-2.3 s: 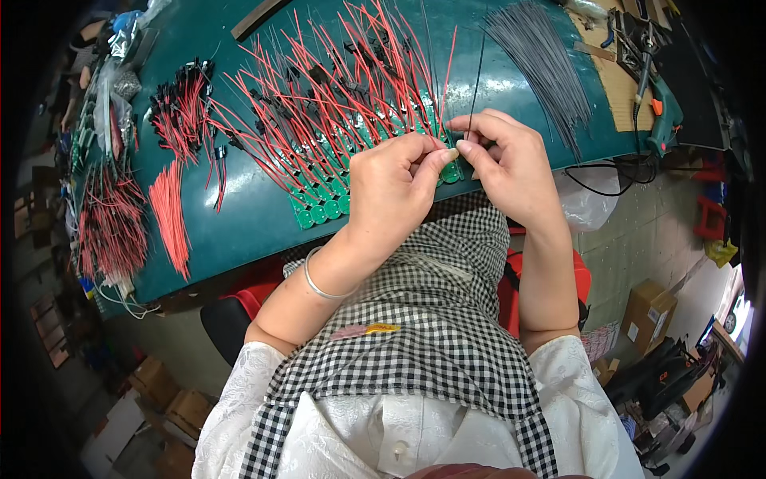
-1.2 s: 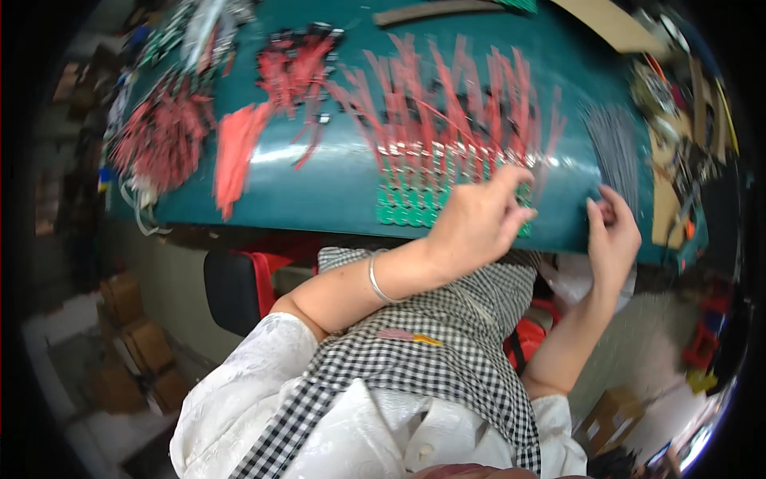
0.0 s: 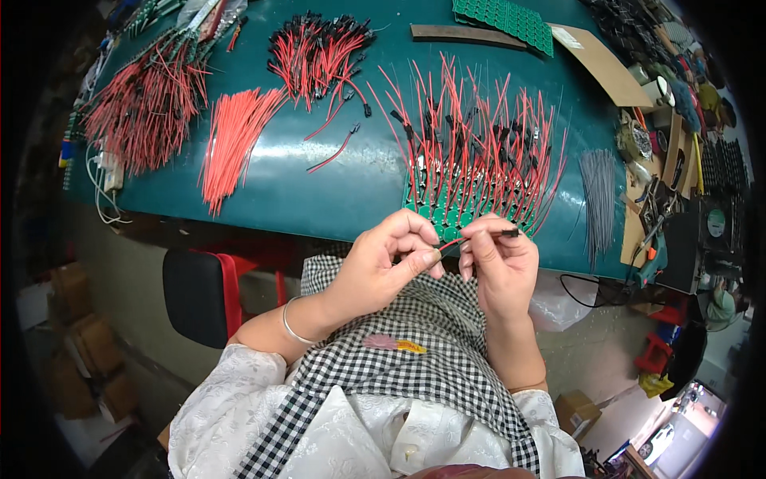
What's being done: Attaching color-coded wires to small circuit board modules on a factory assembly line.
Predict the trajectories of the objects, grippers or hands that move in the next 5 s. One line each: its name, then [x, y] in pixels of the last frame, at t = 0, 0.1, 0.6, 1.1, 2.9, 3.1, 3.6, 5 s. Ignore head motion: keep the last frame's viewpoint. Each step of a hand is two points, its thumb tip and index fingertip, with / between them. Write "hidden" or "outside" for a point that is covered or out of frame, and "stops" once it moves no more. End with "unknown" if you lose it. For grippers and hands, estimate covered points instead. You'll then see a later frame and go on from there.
red-black wire with plug: [474, 237] [478, 244] [459, 240] [448, 229] hidden hidden hidden hidden
red-black wire with plug: [336, 151] [336, 151] [340, 152] [345, 153] [444, 243] [461, 234] [477, 218] [458, 203]
left hand: [431, 252]/[432, 240] [434, 256]/[436, 243] [339, 164]/[322, 147] [335, 164]/[323, 169] [405, 251]/[412, 251] [401, 231]/[403, 233] [350, 102]/[339, 92] [356, 174]/[360, 172]
right hand: [472, 235]/[466, 231] [451, 252]/[451, 239] [432, 220]/[435, 215] [431, 221]/[433, 217] [414, 252]/[413, 228] [436, 246]/[436, 237] [452, 224]/[456, 222] [432, 216]/[443, 221]

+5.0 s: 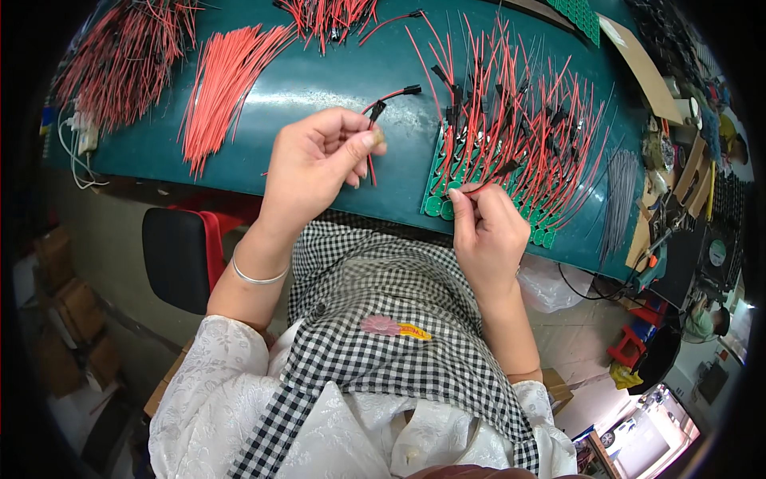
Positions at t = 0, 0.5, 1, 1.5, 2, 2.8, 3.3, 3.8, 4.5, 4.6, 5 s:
red-black wire with plug: [370, 141] [449, 231] [518, 213] [508, 216] [501, 216] [499, 208] hidden hidden hidden hidden hidden
red-black wire with plug: hidden [303, 149] [303, 149] [312, 145] [313, 141] [332, 132] [442, 203] [499, 229] [514, 209] stops
red-black wire with plug: [383, 99] [383, 99] [383, 99] [383, 99] [383, 99] [383, 99] [383, 99] [383, 99] [380, 122] [374, 115] [321, 83]
left hand: [371, 134]/[376, 131] [445, 238]/[446, 234] [382, 179]/[375, 174] [312, 152]/[300, 147] [302, 143]/[294, 144] [336, 143]/[340, 143] [434, 218]/[436, 212] [443, 238]/[447, 231] [355, 125]/[340, 123] [345, 121]/[331, 122] [306, 96]/[305, 105]
right hand: [454, 192]/[466, 200] [462, 214]/[464, 208] [492, 206]/[493, 200] [484, 206]/[486, 200] [481, 203]/[488, 203] [478, 202]/[487, 205] [468, 200]/[481, 202] [479, 231]/[480, 235] [497, 209]/[501, 212] stops

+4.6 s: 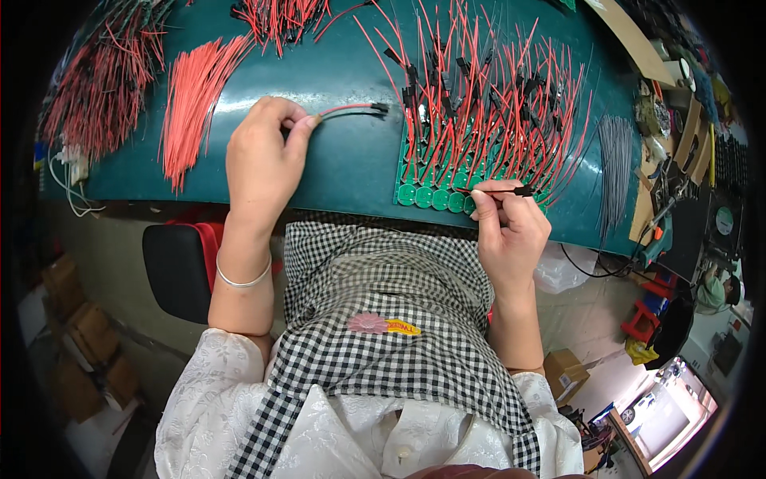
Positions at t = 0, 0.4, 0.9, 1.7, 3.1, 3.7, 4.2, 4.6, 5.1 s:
red-black wire with plug: [494, 192] [497, 194] [498, 189] [481, 168] hidden hidden hidden hidden hidden
red-black wire with plug: [339, 109] [276, 86] [246, 81] [348, 85] [517, 193] [512, 190] [511, 185] [498, 184] hidden
small bunch of plug wires: hidden hidden hidden hidden [348, 3] [335, 40] [333, 47] stops
left hand: [311, 119]/[297, 122] [264, 101]/[266, 109] [236, 109]/[256, 96] [317, 130]/[331, 119] [324, 24]/[313, 21] [329, 60]/[307, 69] [309, 67]/[293, 70] [306, 71]/[292, 76] [304, 101]/[301, 96]
right hand: [476, 191]/[481, 193] [478, 190]/[483, 193] [478, 187]/[484, 189] [463, 176]/[476, 186] [498, 194]/[501, 202] [491, 193]/[498, 204] [489, 189]/[495, 196] [482, 187]/[493, 196] [474, 184]/[488, 191]

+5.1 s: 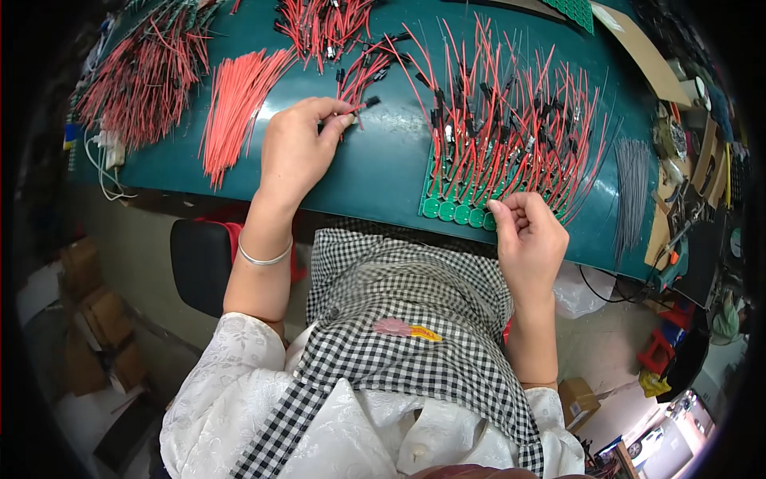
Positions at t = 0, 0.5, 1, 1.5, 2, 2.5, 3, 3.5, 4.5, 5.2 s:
red-black wire with plug: [351, 110] [381, 147] [405, 204] [475, 225] [542, 223] [543, 222] [547, 235] [544, 229] [550, 228] [539, 223]
red-black wire with plug: hidden hidden hidden [415, 192] [369, 150] [376, 153] [374, 149] stops
left hand: [343, 115]/[340, 110] [371, 156]/[376, 151] [402, 185]/[417, 182] [427, 248]/[434, 234] [395, 197]/[391, 186] [394, 182]/[395, 169] [393, 176]/[392, 166] stops
right hand: [496, 202]/[508, 209] [420, 202]/[429, 167] [417, 205]/[412, 190] [485, 234]/[491, 216] [529, 217]/[531, 217] [532, 215]/[534, 215] [527, 230]/[527, 226] [525, 224]/[526, 218] [530, 217]/[532, 215] [532, 215]/[537, 216]

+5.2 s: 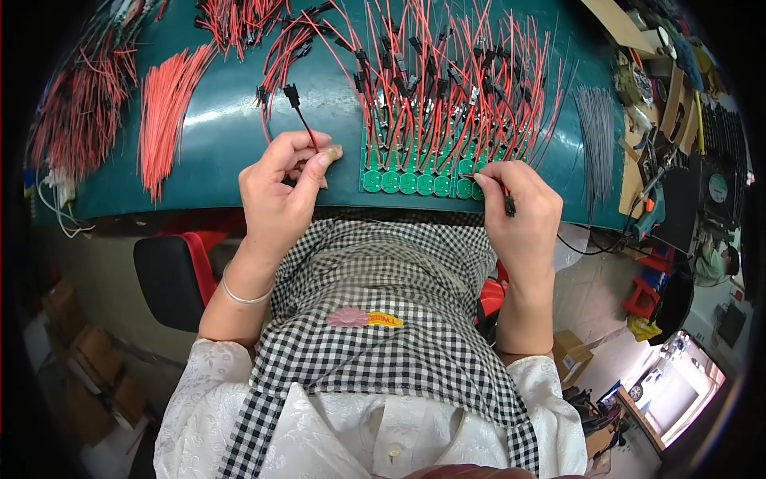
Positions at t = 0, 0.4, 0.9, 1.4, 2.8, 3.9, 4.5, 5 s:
red-black wire with plug: [306, 126] [307, 126] [309, 128] [308, 129] [511, 179] [518, 182] hidden hidden
red-black wire with plug: [263, 120] [263, 120] [263, 120] [263, 120] [267, 130] [255, 122] [357, 137] [488, 245]
left hand: [326, 152]/[324, 140] [327, 152]/[324, 141] [328, 154]/[326, 141] [328, 152]/[325, 141] [271, 125]/[249, 125] [251, 122]/[253, 126] [344, 168]/[347, 159] [437, 253]/[442, 255]
right hand: [486, 174]/[491, 174] [491, 184]/[493, 183] [493, 182]/[487, 174] [477, 174]/[482, 175] [496, 178]/[503, 185] [494, 177]/[499, 181] [479, 170]/[494, 176] [459, 250]/[459, 238]

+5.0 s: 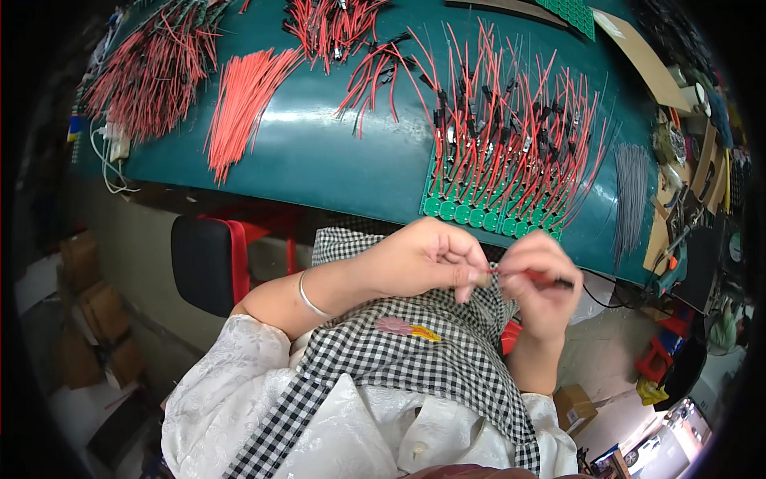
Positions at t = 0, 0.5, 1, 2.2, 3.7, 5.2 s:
small bunch of plug wires: [376, 69] [383, 62] [351, 58] [351, 81] [351, 81] [345, 73]
red-black wire with plug: [527, 274] [573, 229] [569, 227] [565, 219] hidden hidden
red-black wire with plug: hidden hidden hidden [322, 66] [542, 284] [571, 222]
left hand: [480, 278]/[484, 282] [393, 84]/[370, 35] [343, 70]/[331, 43] [312, 76]/[311, 74] [494, 281]/[498, 283] [331, 97]/[315, 102]
right hand: [499, 279]/[501, 268] [549, 230]/[548, 234] [546, 226]/[547, 233] [542, 222]/[547, 230] [507, 284]/[512, 274] [555, 221]/[559, 232]

